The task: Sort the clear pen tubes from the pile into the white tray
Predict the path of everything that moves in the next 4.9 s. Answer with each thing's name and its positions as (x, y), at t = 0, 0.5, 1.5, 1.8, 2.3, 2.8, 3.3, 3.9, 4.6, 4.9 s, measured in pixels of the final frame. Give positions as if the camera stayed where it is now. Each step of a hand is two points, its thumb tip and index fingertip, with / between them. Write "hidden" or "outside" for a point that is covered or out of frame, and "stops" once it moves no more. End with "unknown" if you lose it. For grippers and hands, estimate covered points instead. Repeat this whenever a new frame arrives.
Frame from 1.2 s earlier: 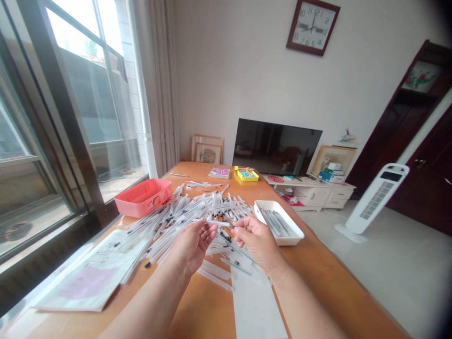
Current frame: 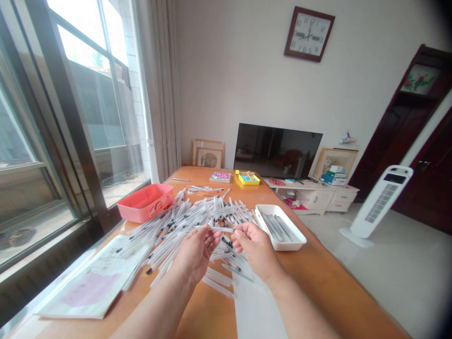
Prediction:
left hand: (210, 227)/(208, 229) (213, 227)/(210, 230) (212, 227)/(208, 230) (212, 226)/(209, 229) (213, 226)/(210, 228) (212, 225)/(211, 228) (221, 229)/(225, 230) (223, 229)/(225, 230) (209, 223)/(211, 223) (209, 222)/(209, 223)
right hand: (236, 230)/(235, 232) (241, 224)/(238, 243) (238, 228)/(238, 241) (237, 227)/(237, 245) (239, 226)/(238, 243) (236, 228)/(235, 245) (237, 227)/(234, 242) (244, 227)/(244, 229) (238, 248)/(231, 248) (241, 244)/(236, 244)

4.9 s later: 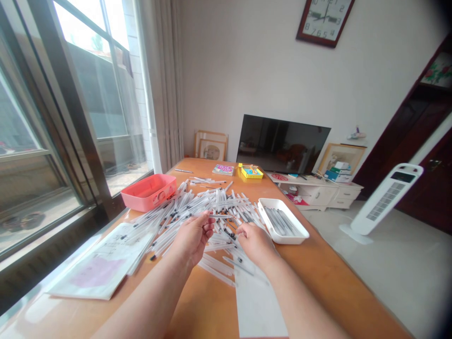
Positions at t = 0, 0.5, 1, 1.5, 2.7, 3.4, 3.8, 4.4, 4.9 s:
clear pen tube: (222, 217) (221, 216) (220, 216) (219, 217) (224, 220) (226, 220) (226, 220) (226, 222) (230, 220)
right hand: (243, 235)/(238, 235) (234, 232)/(227, 226) (244, 229)/(241, 228) (238, 231)/(239, 233) (241, 223)/(238, 226) (240, 223)/(237, 224) (239, 223)/(238, 225) (239, 224)/(237, 225) (246, 223)/(245, 223)

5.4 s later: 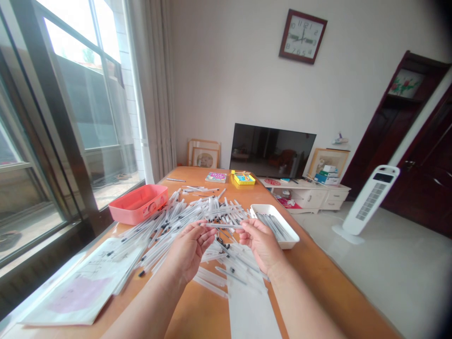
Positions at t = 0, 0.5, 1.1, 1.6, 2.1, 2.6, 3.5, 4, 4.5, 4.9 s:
clear pen tube: (223, 226) (223, 225) (222, 230) (264, 216) hidden hidden hidden hidden hidden hidden
clear pen tube: hidden hidden hidden hidden hidden hidden hidden (224, 239) (208, 233) (202, 230)
left hand: (205, 227)/(205, 223) (202, 225)/(205, 224) (208, 230)/(208, 220) (207, 226)/(205, 223) (205, 226)/(204, 224) (201, 224)/(199, 222) (203, 224)/(200, 224) (231, 238)/(231, 242) (212, 224)/(214, 229) (205, 222)/(207, 225)
right hand: (245, 223)/(242, 226) (246, 224)/(243, 225) (242, 237)/(241, 237) (273, 223)/(272, 226) (279, 230)/(278, 232) (265, 229)/(263, 231) (253, 261)/(257, 260) (230, 246)/(230, 248) (239, 241)/(238, 243) (235, 240)/(234, 242)

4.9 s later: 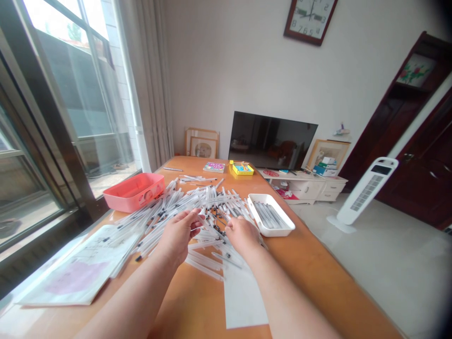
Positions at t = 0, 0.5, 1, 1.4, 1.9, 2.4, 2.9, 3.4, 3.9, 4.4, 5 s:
clear pen tube: (198, 218) (197, 218) (203, 220) (199, 218) (202, 217) (203, 221) (207, 226) (212, 227) (218, 229) stops
thin black pen refill: hidden hidden (215, 224) (219, 220) (226, 207) (231, 210) (231, 216) (227, 219) hidden hidden hidden
left hand: (200, 209)/(202, 213) (199, 209)/(201, 212) (208, 214)/(209, 214) (201, 212)/(202, 211) (206, 212)/(211, 213) (210, 225)/(209, 222) (212, 228)/(216, 225) (214, 229)/(215, 234) (224, 234)/(223, 236) (222, 229)/(222, 236) (223, 227)/(223, 235)
right hand: (231, 227)/(230, 229) (233, 226)/(234, 228) (224, 227)/(222, 229) (226, 228)/(223, 224) (247, 208)/(243, 209) (257, 206)/(254, 212) (252, 207)/(250, 213) (247, 208)/(243, 212) (229, 217)/(228, 219) (230, 222)/(224, 221) (230, 224)/(223, 221)

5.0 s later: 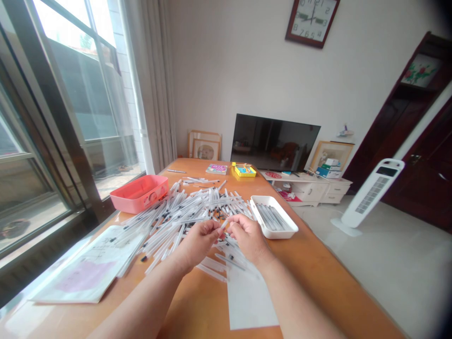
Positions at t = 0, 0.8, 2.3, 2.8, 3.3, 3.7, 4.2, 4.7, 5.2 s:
clear pen tube: (222, 227) (211, 221) (214, 222) (220, 227) (223, 229) (223, 230) (224, 232) stops
left hand: (226, 229)/(227, 236) (217, 220)/(218, 226) (219, 223)/(219, 231) (223, 230)/(223, 236) (225, 233)/(226, 238) (225, 234)/(225, 240) (227, 236)/(226, 242) stops
right hand: (233, 225)/(226, 223) (240, 235)/(238, 235) (232, 233)/(229, 235) (237, 220)/(235, 218) (234, 223)/(232, 221) (234, 225)/(231, 223) (233, 227)/(232, 227) (232, 224)/(238, 233) (232, 223)/(239, 235)

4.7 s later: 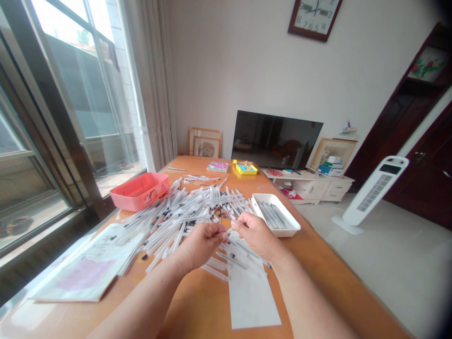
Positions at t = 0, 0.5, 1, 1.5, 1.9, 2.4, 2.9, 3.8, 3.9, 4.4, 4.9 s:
clear pen tube: (227, 232) (227, 231) (227, 231) (226, 229) (227, 228) (227, 227) (227, 226) (217, 226) (212, 225) (201, 220) (196, 218)
left hand: (230, 235)/(228, 244) (231, 235)/(228, 244) (230, 235)/(228, 243) (230, 233)/(227, 239) (229, 229)/(229, 242) (231, 232)/(225, 235) (229, 232)/(224, 241) (224, 226)/(222, 236) (220, 221)/(218, 229) (206, 212)/(204, 217) (200, 210)/(201, 213)
right hand: (234, 222)/(240, 232) (233, 222)/(241, 233) (234, 220)/(240, 232) (234, 220)/(237, 229) (235, 217)/(234, 225) (237, 212)/(238, 223) (236, 212)/(237, 223) (237, 220)/(237, 226) (239, 235)/(242, 237) (247, 244)/(245, 243) (248, 232)/(247, 233)

